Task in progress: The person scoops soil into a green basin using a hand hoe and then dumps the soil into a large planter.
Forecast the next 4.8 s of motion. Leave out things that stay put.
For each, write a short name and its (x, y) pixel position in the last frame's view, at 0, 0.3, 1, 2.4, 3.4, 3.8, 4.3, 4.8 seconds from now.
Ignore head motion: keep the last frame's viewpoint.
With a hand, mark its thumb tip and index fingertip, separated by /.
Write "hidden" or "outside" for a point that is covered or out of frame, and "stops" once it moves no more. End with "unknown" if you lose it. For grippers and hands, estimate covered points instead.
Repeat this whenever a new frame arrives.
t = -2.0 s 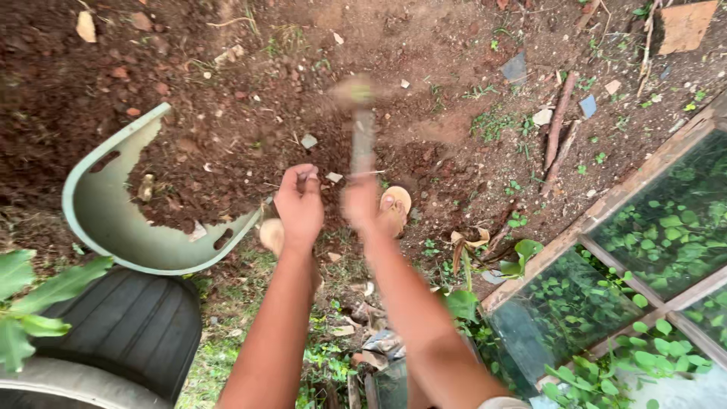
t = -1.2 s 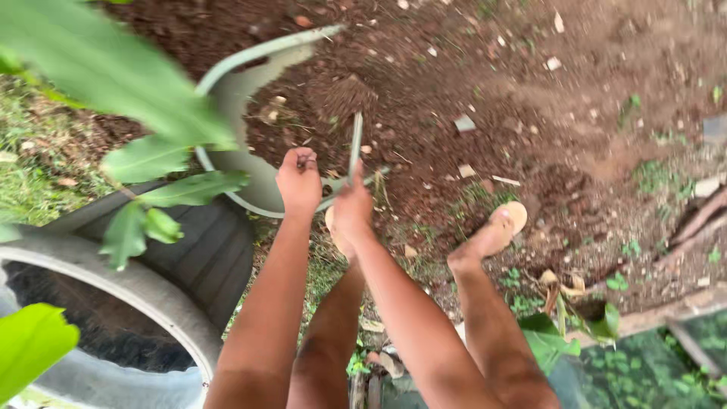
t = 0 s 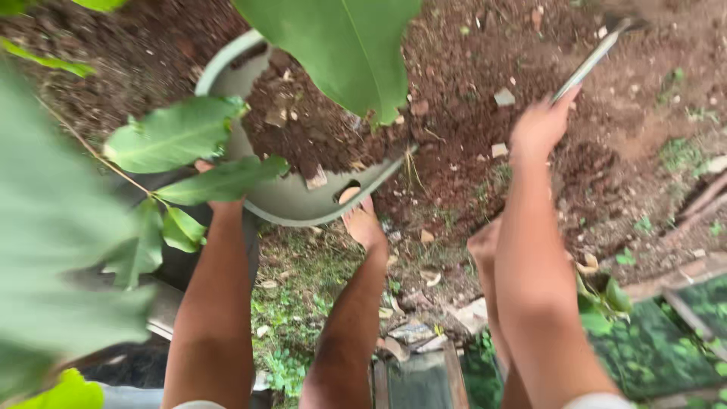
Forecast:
green plastic basin: (298, 136) (298, 142) (307, 134) (307, 134) (307, 134) (275, 126) (293, 128) (296, 132)
metal-handled hand hoe: (588, 66) (423, 108) (582, 208) (380, 164) (502, 211) (499, 218) (382, 200) (411, 161)
left hand: (235, 165)/(222, 157) (246, 168)/(236, 164) (422, 210)/(413, 187) (337, 181)/(333, 175) (363, 215)/(359, 208) (317, 218)/(317, 205) (314, 214)/(311, 205) (249, 180)/(244, 175)
right hand: (531, 112)/(561, 89) (397, 152)/(427, 123) (537, 194)/(548, 188) (368, 229)/(388, 195) (464, 243)/(470, 235) (468, 223)/(485, 218) (372, 251)/(388, 221) (388, 192)/(409, 181)

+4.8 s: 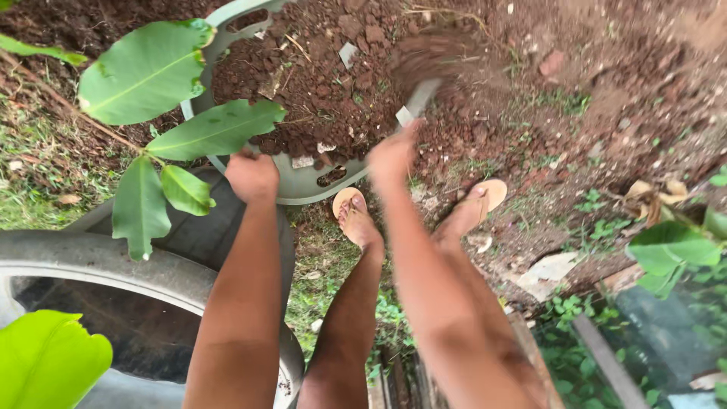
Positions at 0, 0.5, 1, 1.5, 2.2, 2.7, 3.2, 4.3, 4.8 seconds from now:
green plastic basin: (295, 102) (301, 108) (341, 118) (411, 305) outside outside outside hidden hidden
metal-handled hand hoe: (420, 100) (400, 160) (424, 123) (612, 161) outside outside outside outside hidden
left hand: (258, 159)/(253, 156) (234, 65)/(214, 40) (267, 68)/(263, 53) (279, 332)/(267, 334) outside (271, 405)/(279, 401) outside unknown
right hand: (402, 141)/(423, 124) (361, 195)/(363, 196) (389, 171)/(393, 173) (564, 272)/(584, 272) outside outside outside outside outside

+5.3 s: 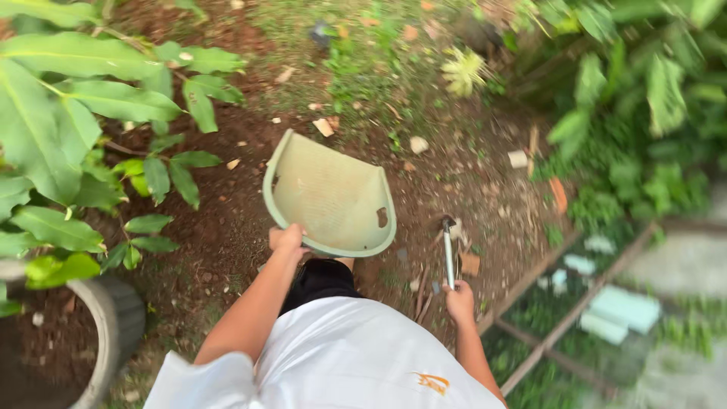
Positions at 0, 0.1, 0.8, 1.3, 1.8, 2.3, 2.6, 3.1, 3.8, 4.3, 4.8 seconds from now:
green plastic basin: (329, 195) (331, 179) (325, 197) (319, 299) (301, 313) (308, 323) (309, 309) (301, 303) (350, 330) (383, 347) (430, 288)
metal-handled hand hoe: (449, 253) (449, 222) (426, 135) (358, 156) (320, 162) (285, 155) (273, 142) (284, 145) (287, 163) (312, 235) (348, 290)
left hand: (301, 229)/(289, 226) (309, 212)/(299, 211) (342, 243)/(329, 252) (367, 319)/(357, 327) (348, 330)/(342, 336) (361, 315)/(363, 330) (361, 299)/(364, 317) (358, 297)/(360, 315) (396, 312)/(404, 324) (419, 302)/(428, 319) (436, 242)/(449, 247)
right hand: (443, 281)/(448, 281) (452, 250)/(455, 249) (450, 149)/(448, 153) (386, 158)/(384, 160) (351, 163)/(351, 164) (309, 146)/(310, 147) (297, 135)/(298, 137) (306, 139)/(306, 141) (310, 155)/(301, 150) (320, 220)/(312, 218) (345, 274)/(342, 284)

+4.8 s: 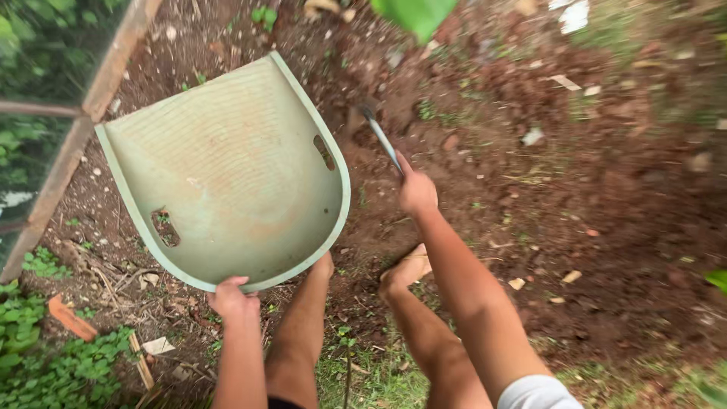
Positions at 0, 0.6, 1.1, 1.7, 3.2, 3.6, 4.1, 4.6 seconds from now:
green plastic basin: (225, 176) (222, 146) (184, 145) (206, 155) outside (462, 1) (520, 67) (471, 63)
metal-handled hand hoe: (385, 143) (474, 178) (338, 66) (328, 81) (612, 192) (589, 48) (666, 200) hidden
left hand: (243, 279)/(214, 268) (245, 245)/(222, 240) (221, 244)/(197, 242) (227, 256)/(210, 253) (402, 78)/(379, 48) (414, 101)/(397, 76) (457, 117)/(451, 89) (424, 15)/outside
right hand: (398, 176)/(398, 155) (504, 207)/(488, 184) (378, 105)/(367, 87) (377, 117)/(364, 101) (624, 225)/(621, 201) (604, 113)/(597, 83) (662, 240)/(678, 222) (684, 106)/(679, 104)

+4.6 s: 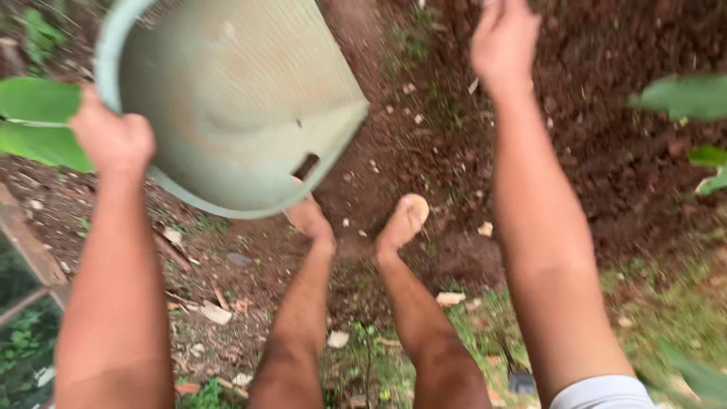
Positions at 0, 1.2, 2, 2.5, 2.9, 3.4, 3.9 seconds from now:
green plastic basin: (233, 97) (274, 89) (332, 71) (369, 75) (360, 61) (372, 72) (359, 64)
metal-handled hand hoe: hidden (634, 85) (529, 127) (478, 122) (468, 159) (463, 145) (490, 207)
left hand: (119, 119)/(110, 100) (188, 104)/(162, 74) (238, 83)/(224, 68) (266, 77)/(259, 33) (264, 50)/(255, 26) (276, 63)/(269, 49) (268, 63)/(255, 30)
right hand: outside (594, 120)/(627, 106) (506, 168)/(529, 147) (443, 131)/(468, 129) (442, 192)/(460, 181) (427, 154)/(459, 156) (464, 232)/(472, 223)

